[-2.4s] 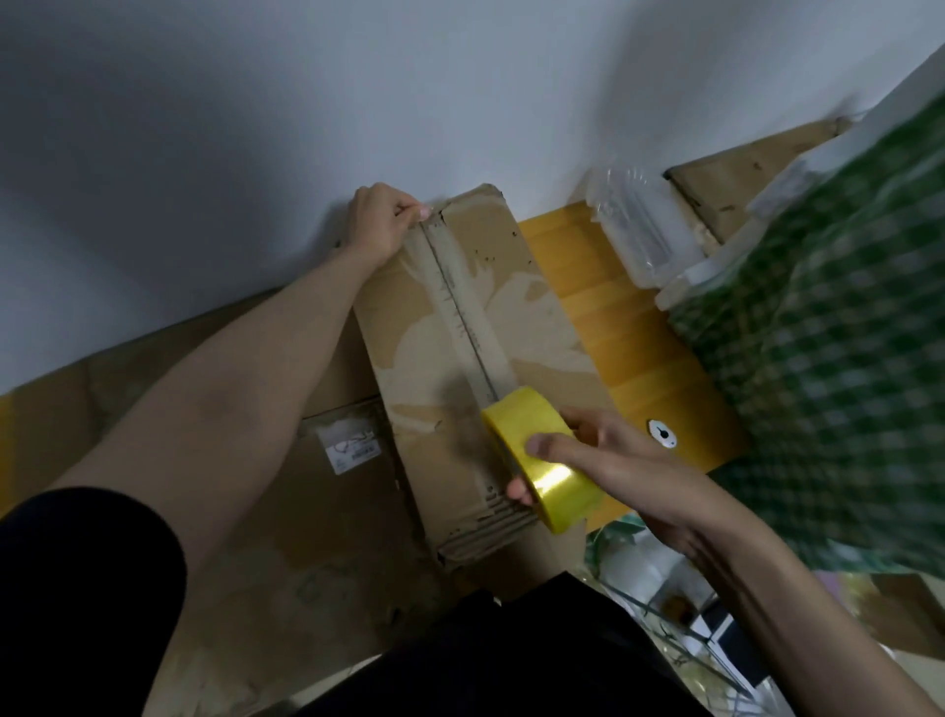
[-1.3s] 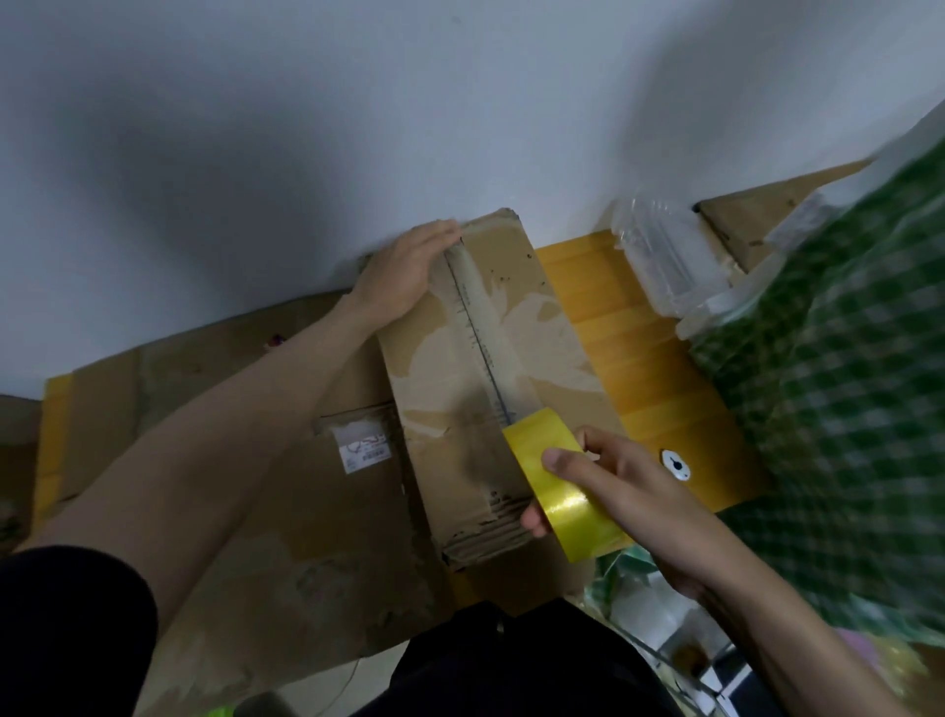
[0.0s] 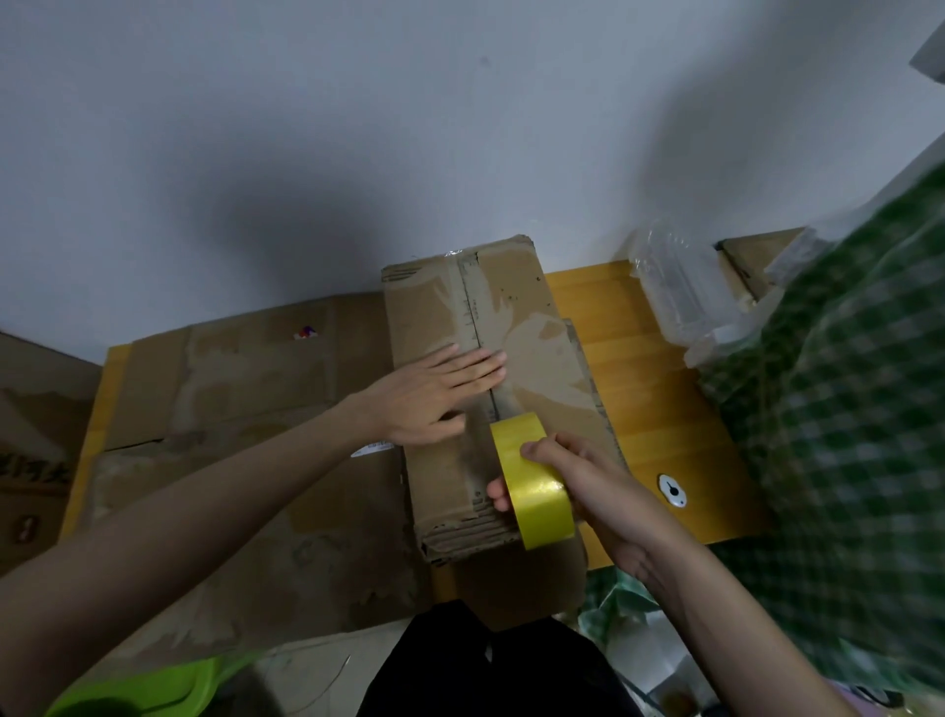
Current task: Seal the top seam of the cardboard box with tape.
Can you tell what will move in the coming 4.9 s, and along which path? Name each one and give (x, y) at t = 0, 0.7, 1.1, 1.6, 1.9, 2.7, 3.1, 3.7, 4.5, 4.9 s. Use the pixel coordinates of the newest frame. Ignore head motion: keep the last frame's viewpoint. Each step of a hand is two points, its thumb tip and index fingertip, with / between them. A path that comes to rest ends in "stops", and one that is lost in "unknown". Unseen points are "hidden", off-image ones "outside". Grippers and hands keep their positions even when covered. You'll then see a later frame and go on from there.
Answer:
yellow tape roll: (532, 480) (517, 480) (523, 478) (523, 466) (518, 426) (560, 518) (561, 531) (586, 570) (595, 559) (649, 628)
brown cardboard box with top seam: (489, 390) (489, 390) (491, 391) (484, 390) (483, 359) (489, 363) (493, 366) (498, 384) (501, 374) (501, 373)
left hand: (466, 413)/(502, 366) (479, 487)/(504, 405) (487, 521)/(504, 411) (493, 559)/(498, 423) (508, 499)/(500, 388) (510, 497)/(505, 388) (516, 515)/(513, 393) (543, 532)/(532, 414) (538, 489)/(546, 412) (545, 495)/(545, 413)
right hand: (521, 443)/(507, 452) (518, 477)/(504, 465) (527, 431)/(507, 455) (537, 435)/(514, 446) (524, 401)/(509, 412) (555, 430)/(545, 476) (556, 505)/(547, 493) (568, 537)/(548, 533) (577, 537)/(560, 524) (616, 541)/(602, 559)

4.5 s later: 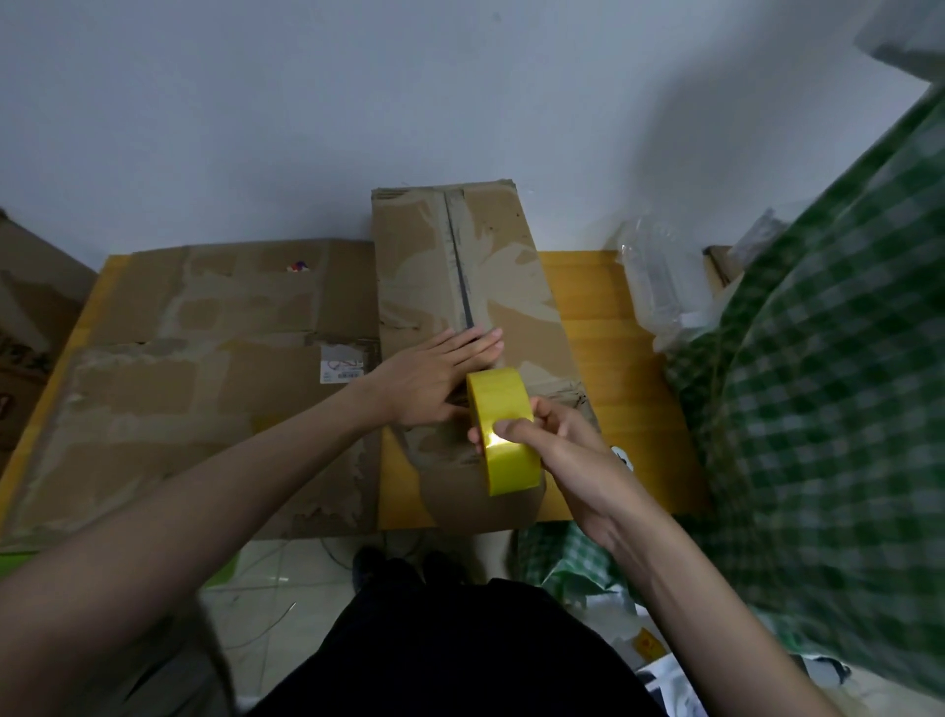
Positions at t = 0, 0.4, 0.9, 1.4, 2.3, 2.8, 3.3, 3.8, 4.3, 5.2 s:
yellow tape roll: (503, 430) (539, 490) (512, 495) (493, 507) (490, 477) (487, 479) (487, 479) (489, 492) (493, 507) (492, 502)
small white oval cutter: (623, 460) (623, 460) (623, 460) (623, 460) (623, 460) (614, 458) (599, 467) (530, 442) (503, 441) (490, 440)
left hand: (479, 406)/(500, 341) (484, 410)/(499, 342) (442, 441)/(478, 357) (447, 452)/(489, 373) (455, 420)/(491, 373) (439, 427)/(475, 375) (459, 478)/(450, 475) (492, 483)/(501, 484) (503, 494)/(506, 501) (501, 489)/(506, 494)
right hand: (496, 421)/(485, 415) (527, 422)/(519, 454) (503, 460)/(510, 461) (488, 489)/(492, 487) (533, 454)/(519, 487) (615, 471)/(620, 459) (597, 470)/(599, 468) (530, 446)/(523, 439) (490, 446)/(500, 441) (485, 448)/(489, 437)

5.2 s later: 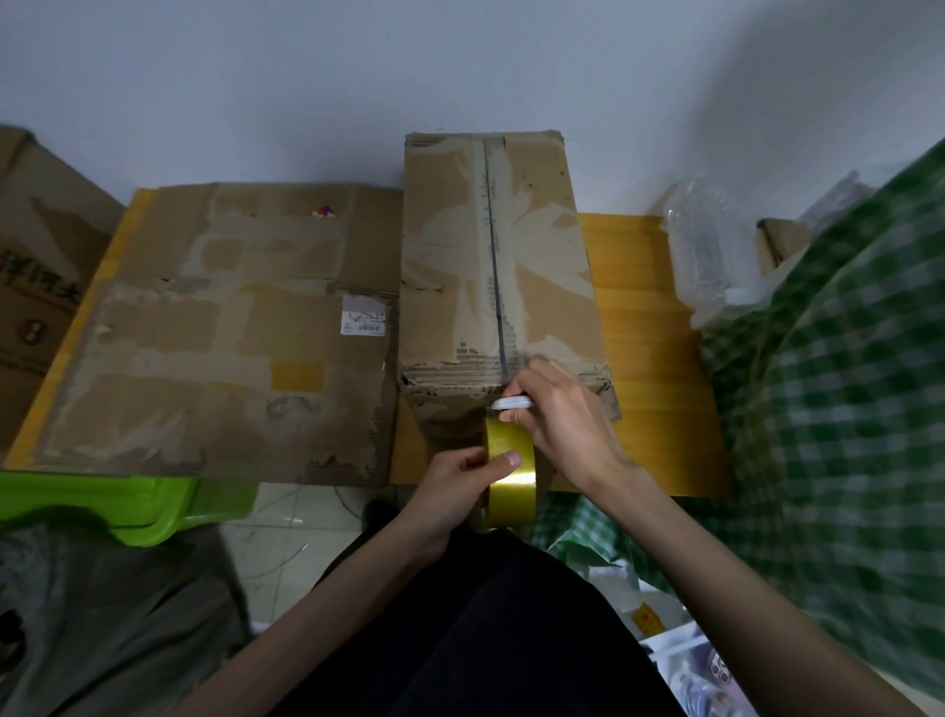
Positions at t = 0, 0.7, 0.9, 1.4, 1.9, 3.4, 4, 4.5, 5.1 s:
yellow tape roll: (509, 467) (510, 468) (509, 469) (517, 469) (526, 473) (562, 451) (590, 385) (574, 351) (541, 330)
small white oval cutter: (512, 404) (508, 402) (508, 402) (585, 407) (633, 446) (620, 429) stops
left hand: (520, 455)/(524, 460) (518, 451)/(523, 458) (517, 452)/(524, 456) (525, 451)/(531, 456) (544, 454)/(535, 471) (547, 446)/(524, 404) (470, 402)/(464, 374) (497, 356)/(488, 351) (560, 332)/(549, 274)
right hand: (507, 412)/(512, 401) (508, 410)/(511, 399) (508, 411)/(509, 395) (590, 412)/(578, 391) (628, 446)/(638, 440) (559, 454)/(559, 457) (583, 378)/(607, 404) (568, 364)/(574, 371) (538, 361)/(540, 359)

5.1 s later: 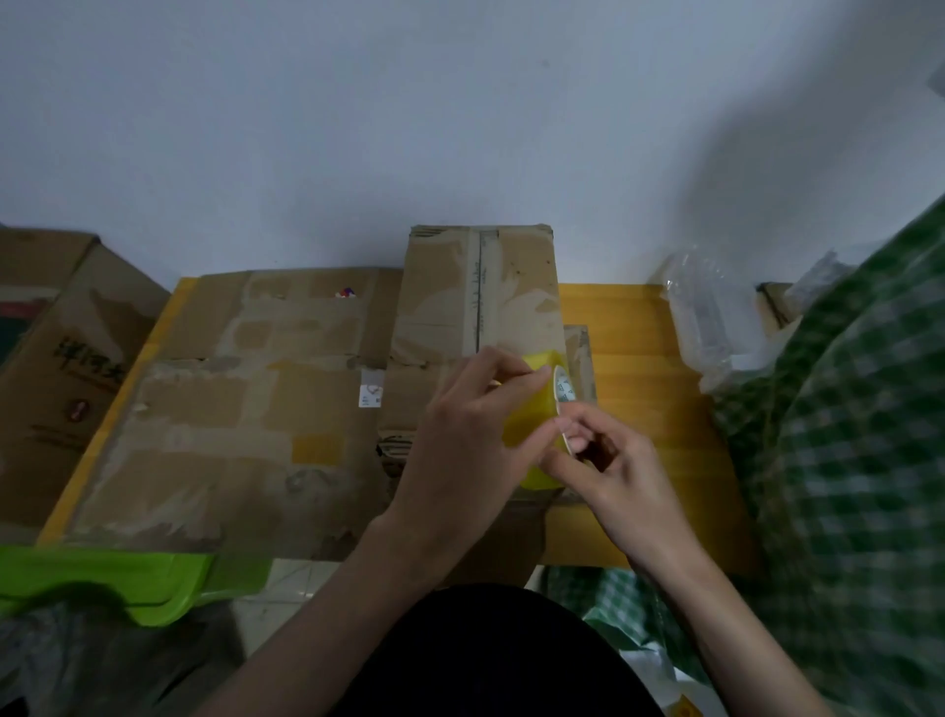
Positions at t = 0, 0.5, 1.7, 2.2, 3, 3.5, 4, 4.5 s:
yellow tape roll: (539, 420) (532, 404) (534, 416) (562, 455) (556, 449) (504, 443) (498, 437) (506, 432)
left hand: (557, 420)/(545, 366) (540, 395)/(521, 368) (517, 366)/(518, 360) (512, 408)/(511, 406) (394, 391)/(381, 382) (375, 431)/(353, 424) (380, 439)/(351, 431) (417, 457)/(394, 408)
right hand: (537, 449)/(541, 445) (513, 432)/(515, 413) (534, 435)/(556, 436) (553, 443)/(530, 442) (531, 418)/(549, 439) (457, 426)/(499, 419) (443, 426)/(498, 423) (491, 480)/(495, 407)

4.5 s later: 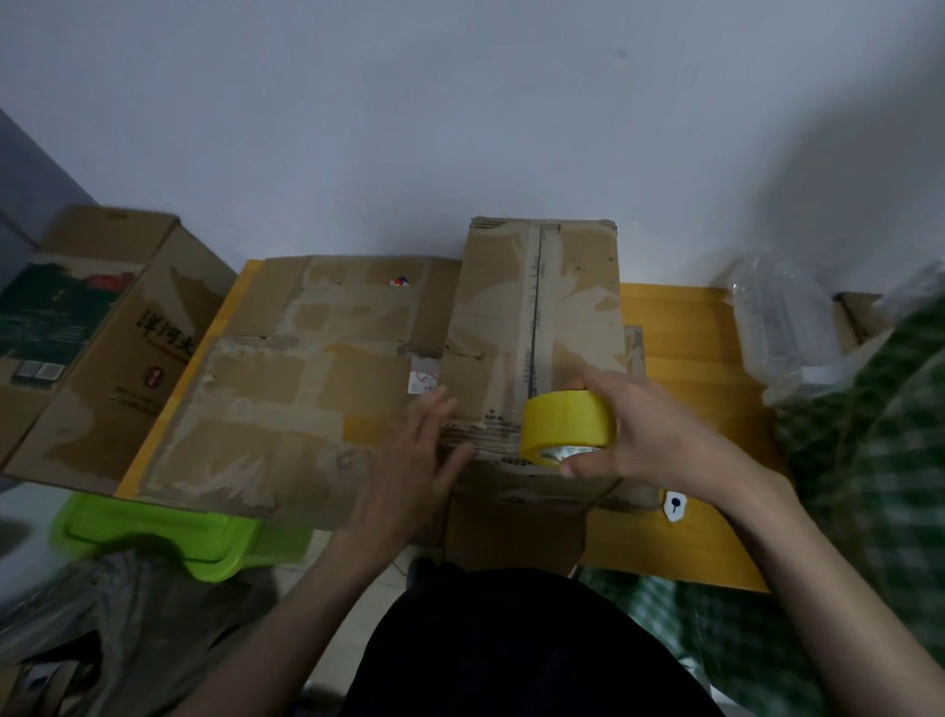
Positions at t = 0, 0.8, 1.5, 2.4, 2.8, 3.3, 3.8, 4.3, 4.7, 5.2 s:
yellow tape roll: (567, 427) (640, 427) (675, 443) (677, 443) (699, 443) (713, 449) (709, 467) (656, 468) (652, 479) (652, 479)
small white oval cutter: (675, 504) (675, 504) (675, 504) (675, 504) (675, 504) (675, 504) (675, 504) (675, 504) (695, 498) (723, 489)
brown cardboard box with top seam: (533, 347) (533, 347) (533, 347) (533, 347) (533, 347) (533, 347) (558, 345) (548, 337) (536, 331) (536, 331)
left hand: (472, 445)/(450, 396) (509, 491)/(478, 410) (541, 505)/(519, 415) (617, 508)/(610, 419) (610, 515)/(606, 425) (606, 519)/(608, 428) (605, 518)/(607, 429) (633, 517)/(630, 430) (613, 515)/(617, 433) (615, 508)/(621, 436)
right hand: (550, 474)/(556, 402) (651, 442)/(628, 386) (694, 432)/(655, 379) (696, 433)/(650, 380) (712, 453)/(716, 413) (744, 458)/(724, 415) (744, 483)/(718, 445) (690, 485)/(665, 443) (678, 536)/(690, 493) (668, 499)/(672, 488)

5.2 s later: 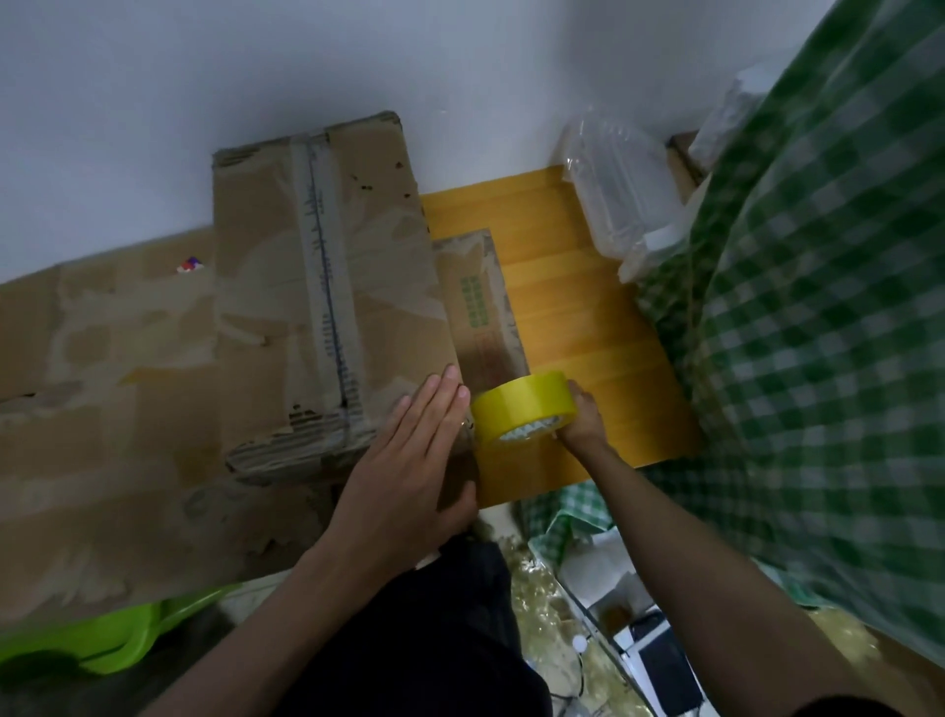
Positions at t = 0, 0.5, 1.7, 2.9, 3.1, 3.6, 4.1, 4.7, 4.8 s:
yellow tape roll: (523, 408) (521, 408) (534, 391) (517, 403) (517, 403) (515, 404) (511, 401) (542, 367) (547, 362)
small white oval cutter: (586, 407) (606, 389) (509, 412) (535, 473) (592, 441) hidden hidden (581, 402) (581, 402)
left hand: (471, 478)/(460, 392) (529, 385)/(517, 369) (521, 382)/(522, 383) (519, 395)/(522, 379) (518, 395)/(521, 377) (521, 393)/(523, 380) (476, 402)/(487, 398) (498, 432)/(476, 439) (507, 428)/(478, 436)
right hand: (555, 410)/(557, 396) (603, 393)/(605, 378) (490, 408)/(509, 417) (532, 477)/(529, 473) (587, 446)/(585, 437) (551, 434)/(563, 355) (536, 413)/(531, 368) (581, 376)/(563, 344) (579, 384)/(579, 352)

